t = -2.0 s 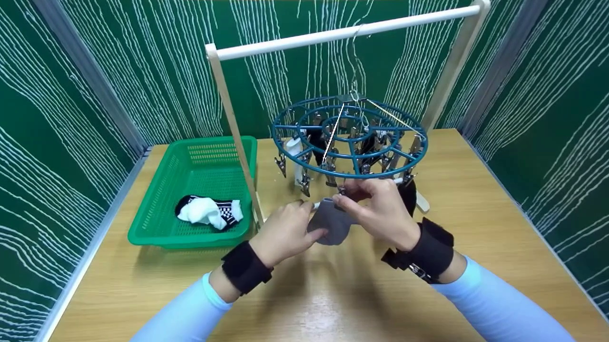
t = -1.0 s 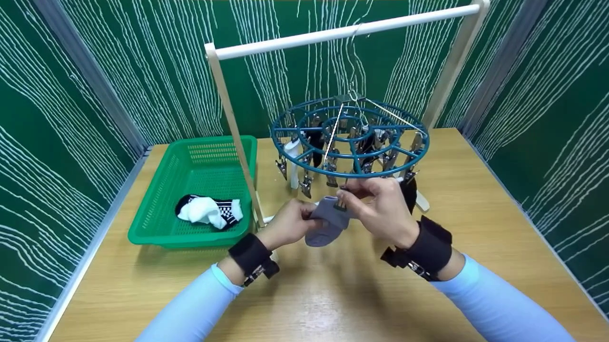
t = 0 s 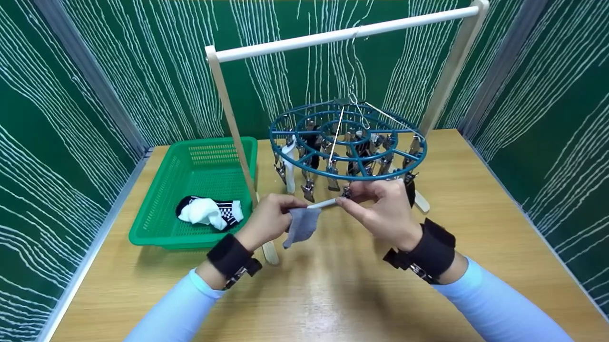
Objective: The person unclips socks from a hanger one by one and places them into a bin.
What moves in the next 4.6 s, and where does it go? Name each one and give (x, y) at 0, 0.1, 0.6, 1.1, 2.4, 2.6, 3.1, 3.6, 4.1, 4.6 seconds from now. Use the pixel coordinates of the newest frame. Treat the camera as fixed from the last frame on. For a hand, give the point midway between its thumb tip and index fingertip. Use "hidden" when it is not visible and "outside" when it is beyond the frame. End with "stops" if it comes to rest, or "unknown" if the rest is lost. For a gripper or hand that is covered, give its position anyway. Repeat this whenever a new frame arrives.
gray sock: (302, 225) (299, 224) (259, 213) (222, 199) (219, 202) (224, 205) (230, 208) (215, 205) stops
left hand: (313, 208) (309, 207) (271, 197) (231, 182) (222, 190) (231, 198) (236, 205) (231, 165) (226, 142) (243, 134)

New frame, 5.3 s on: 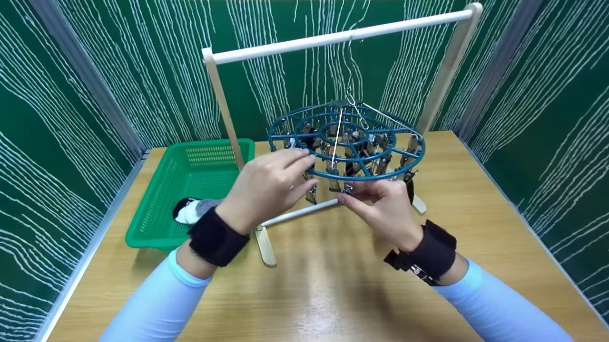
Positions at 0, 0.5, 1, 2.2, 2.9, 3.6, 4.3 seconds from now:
left hand: (327, 168) (326, 169) (316, 164) (309, 151) (342, 170) (331, 165) (322, 163)
right hand: (355, 190) (354, 192) (380, 186) (390, 170) (366, 174) (368, 191) (357, 189)

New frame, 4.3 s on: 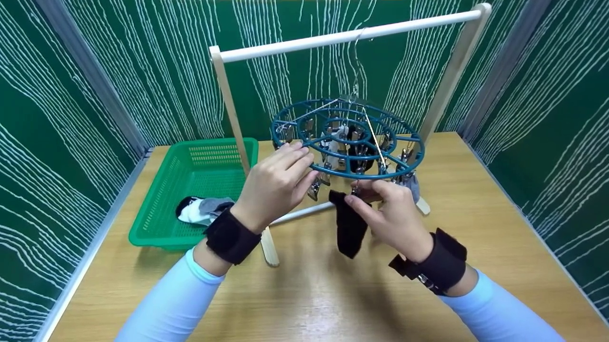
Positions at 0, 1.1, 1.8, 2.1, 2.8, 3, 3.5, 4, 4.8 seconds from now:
black sock: (349, 225) (349, 225) (348, 229) (348, 224) (323, 221) (312, 219) (285, 212) (241, 210) (204, 186)
left hand: (328, 163) (333, 212) (356, 219) (357, 215) (329, 205) (321, 204) (293, 196) (251, 194) (214, 171)

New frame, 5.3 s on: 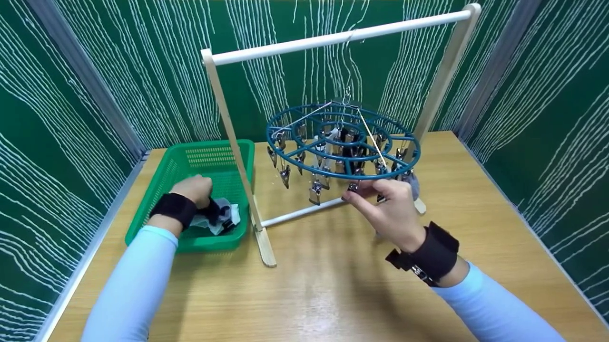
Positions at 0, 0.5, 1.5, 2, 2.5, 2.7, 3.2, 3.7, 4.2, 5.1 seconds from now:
black sock: (209, 210) (215, 222) (200, 211) stops
left hand: (218, 199) (224, 215) (215, 141) (250, 145) (308, 159) (328, 166) (334, 168) (323, 165) (311, 161) (303, 151)
right hand: (361, 190) (360, 190) (364, 189) (366, 189) (364, 189) (363, 189) (360, 192) (370, 187) (417, 152) (401, 163)

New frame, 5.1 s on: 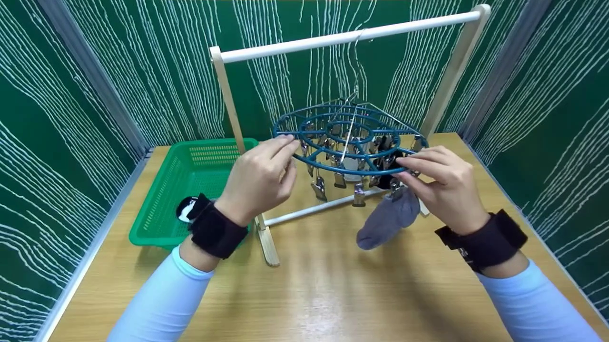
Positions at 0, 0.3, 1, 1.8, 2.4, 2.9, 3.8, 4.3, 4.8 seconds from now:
gray sock: (388, 219) (388, 219) (388, 219) (388, 219) (388, 219) (388, 219) (338, 221) (343, 225) (338, 224)
left hand: (309, 150) (334, 160) (348, 165) (329, 162) (327, 163) (326, 173) (346, 217) (349, 221) (340, 209)
right hand: (408, 164) (396, 168) (376, 173) (371, 197) (352, 189) (353, 191) (352, 193) (356, 192) (359, 191)

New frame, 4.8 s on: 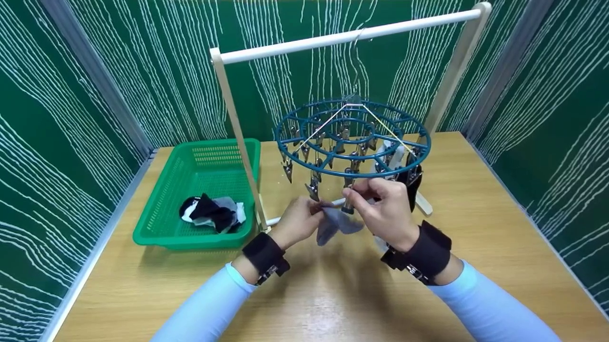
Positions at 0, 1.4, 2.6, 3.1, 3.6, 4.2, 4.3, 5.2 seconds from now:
gray sock: (337, 223) (247, 206) (210, 190) (220, 203) (221, 205) (212, 202) stops
left hand: (341, 209) (255, 186) (217, 170) (224, 189) (225, 198) (219, 179) (220, 168) (244, 143)

